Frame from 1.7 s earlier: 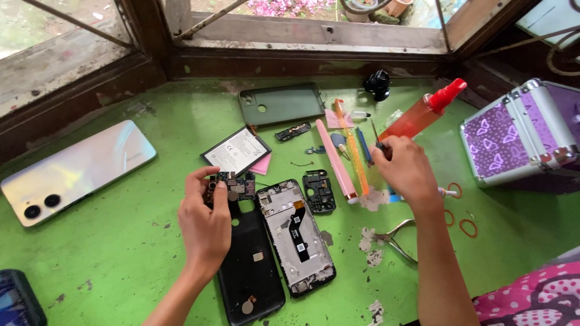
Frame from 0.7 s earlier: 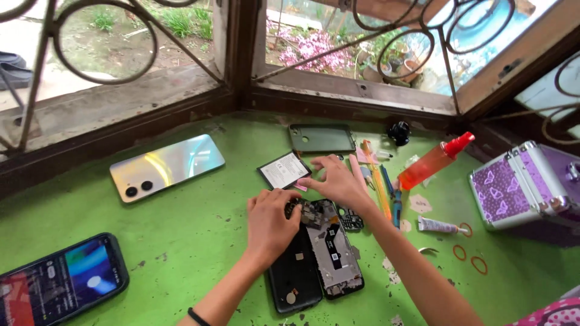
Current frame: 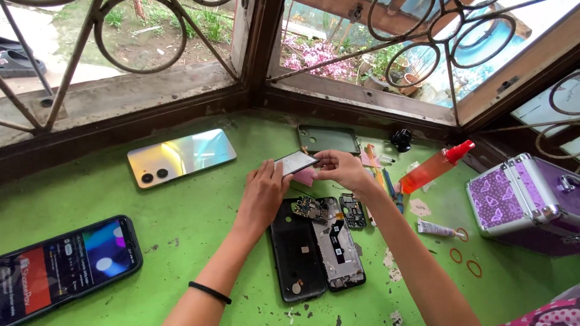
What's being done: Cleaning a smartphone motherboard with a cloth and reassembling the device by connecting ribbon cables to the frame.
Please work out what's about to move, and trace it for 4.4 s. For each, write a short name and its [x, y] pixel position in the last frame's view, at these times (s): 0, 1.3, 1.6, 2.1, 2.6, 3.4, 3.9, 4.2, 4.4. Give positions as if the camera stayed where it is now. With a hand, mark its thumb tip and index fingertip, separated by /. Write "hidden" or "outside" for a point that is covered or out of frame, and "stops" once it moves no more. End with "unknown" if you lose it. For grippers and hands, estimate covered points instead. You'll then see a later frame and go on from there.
smartphone motherboard: [311, 209] [311, 209] [311, 209] [315, 206] [307, 199] [302, 184] stops
pink cleaning cloth: [305, 177] [300, 173] [340, 163] [361, 201] [349, 227] [337, 237] [328, 237] [328, 232] [335, 252]
left hand: [293, 177]/[282, 164] [285, 170]/[275, 161] [288, 174]/[281, 163] [318, 221]/[321, 193] [315, 207]/[312, 186] [314, 213]/[307, 183] [316, 219]/[307, 184] stops
right hand: [311, 181]/[315, 158] [318, 174]/[313, 176] [349, 167]/[347, 166] [362, 199]/[361, 199] [351, 232]/[354, 230] [346, 247]/[348, 249] [336, 247]/[334, 249] [336, 244]/[327, 241] [342, 265]/[336, 265]

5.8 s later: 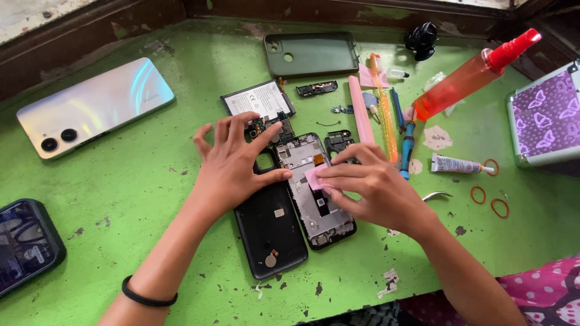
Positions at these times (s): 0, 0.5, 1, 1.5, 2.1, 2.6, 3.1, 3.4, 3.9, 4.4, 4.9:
smartphone motherboard: [272, 129] [274, 135] [266, 131] [297, 143] [304, 142] [317, 139] [303, 151] [304, 153] stops
pink cleaning cloth: [317, 177] [396, 114] [377, 127] [392, 116] stops
left hand: [291, 174]/[277, 129] [290, 177]/[276, 127] [258, 140]/[242, 97] [281, 143]/[266, 119] [283, 149]/[269, 126] [268, 145]/[279, 135] [294, 193]/[285, 135] [295, 194]/[287, 139] [295, 197]/[289, 142] [295, 195]/[294, 162] [297, 195]/[296, 155]
right hand: [328, 190]/[322, 189] [404, 109]/[407, 93] [361, 130]/[360, 117] [315, 136]/[319, 109] [323, 136]/[324, 118] [333, 129]/[332, 108] [321, 138]/[319, 124] [318, 140]/[317, 127] [317, 148]/[316, 136] [317, 147]/[317, 138] [334, 169]/[323, 164]

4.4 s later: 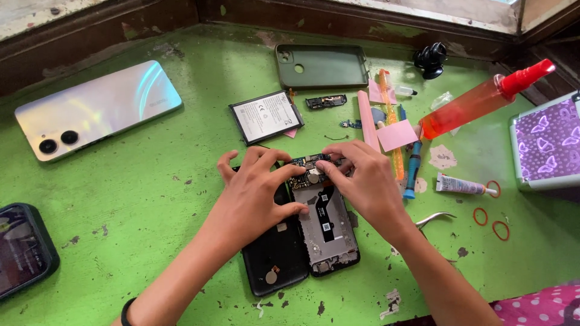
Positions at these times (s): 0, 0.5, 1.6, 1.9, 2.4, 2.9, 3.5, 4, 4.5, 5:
left hand: [299, 209]/[300, 176] [301, 210]/[302, 169] [304, 182]/[293, 176] [303, 187]/[296, 170] [302, 184]/[301, 164] [303, 187]/[302, 167] [301, 181]/[303, 165] [305, 184]/[306, 162] [305, 183]/[305, 165] [311, 191]/[318, 180]
right hand: [324, 162]/[324, 153] [340, 186]/[329, 179] [356, 201]/[322, 179] [355, 191]/[335, 180] [340, 178]/[338, 177] [338, 183]/[335, 182] [339, 186]/[339, 192] [333, 186]/[337, 190] [336, 185]/[337, 190] [340, 177]/[335, 183]

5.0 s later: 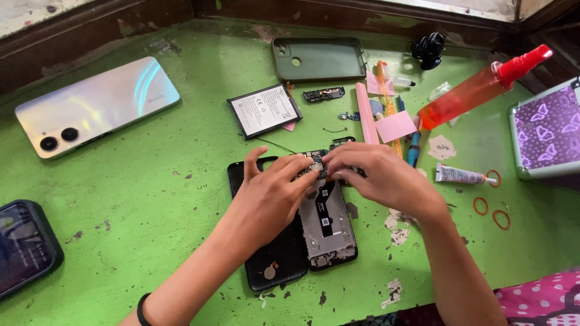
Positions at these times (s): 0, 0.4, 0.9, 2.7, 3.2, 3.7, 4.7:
open phone frame with ribbon cable: [324, 211] [324, 211] [324, 211] hidden [346, 167] [346, 167] [324, 213]
black smartphone in dark case: [24, 246] [24, 246] [24, 246] outside [44, 244] [48, 236] [20, 223]
left hand: [308, 187]/[314, 176] [306, 188]/[313, 176] [313, 189]/[320, 174] [351, 161]/[348, 167] unknown
right hand: [336, 173]/[331, 179] [334, 172]/[329, 175] [347, 177]/[334, 186] outside [79, 275]/outside [31, 178]/outside [345, 186]/[339, 178]

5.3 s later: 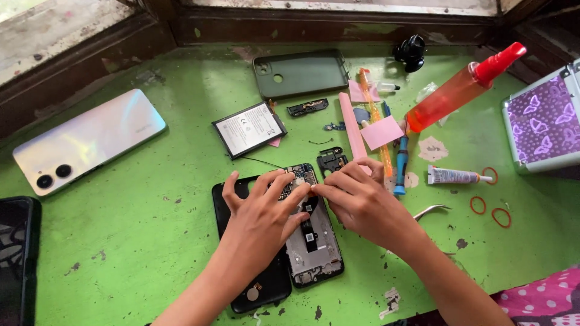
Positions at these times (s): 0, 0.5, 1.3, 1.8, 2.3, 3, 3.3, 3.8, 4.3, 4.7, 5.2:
smartphone motherboard: [297, 178] [297, 178] [290, 179] [294, 178] [294, 178] [294, 178] [294, 178] [294, 178] [294, 178] [294, 167] [301, 194]
open phone frame with ribbon cable: [308, 225] [309, 225] [300, 227] [302, 225] [307, 227] [306, 229] [306, 230] [306, 228] [303, 221] [309, 223] [316, 235]
left hand: [305, 216]/[304, 193] [300, 214]/[305, 192] [297, 212]/[298, 191] [297, 214]/[300, 192] [298, 214]/[303, 191] [296, 209]/[295, 188] [296, 206]/[289, 182] [297, 213]/[285, 164] [298, 208]/[287, 162] [335, 214]/[277, 164] [330, 226]/[329, 212]
right hand: [328, 200]/[315, 189] [322, 196]/[313, 191] [316, 189]/[308, 180] [389, 152]/[385, 135] [375, 163]/[376, 147] [379, 159]/[380, 149] [371, 153]/[367, 147] [323, 204]/[322, 192] [318, 207]/[328, 185] [336, 199]/[341, 180] [334, 208]/[330, 194]

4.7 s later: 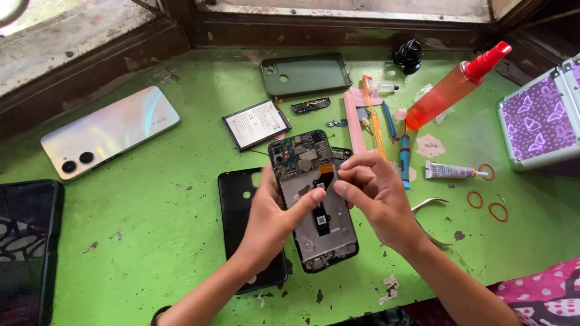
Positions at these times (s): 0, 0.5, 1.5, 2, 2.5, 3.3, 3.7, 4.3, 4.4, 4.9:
smartphone motherboard: [300, 154] [305, 181] [308, 180] [308, 185] [311, 187] [303, 202] [306, 200] [308, 203] stops
open phone frame with ribbon cable: [314, 201] [320, 215] [318, 211] [319, 210] [321, 214] [315, 226] stops
left hand: [337, 192]/[283, 152] [332, 209]/[331, 198] [329, 206]/[330, 192] [328, 207]/[331, 194] [331, 209]/[334, 194] [327, 213]/[308, 232] [327, 211]/[313, 226] [327, 214]/[313, 230] [327, 213]/[315, 229] [324, 218]/[318, 226]
right hand: [339, 184]/[343, 167] [336, 191]/[333, 179] [339, 191]/[340, 187] [339, 192]/[340, 187] [340, 192]/[340, 192] [335, 210]/[340, 198] [340, 204]/[330, 200] [341, 211]/[334, 208] [342, 211]/[331, 209] [340, 212]/[336, 211]

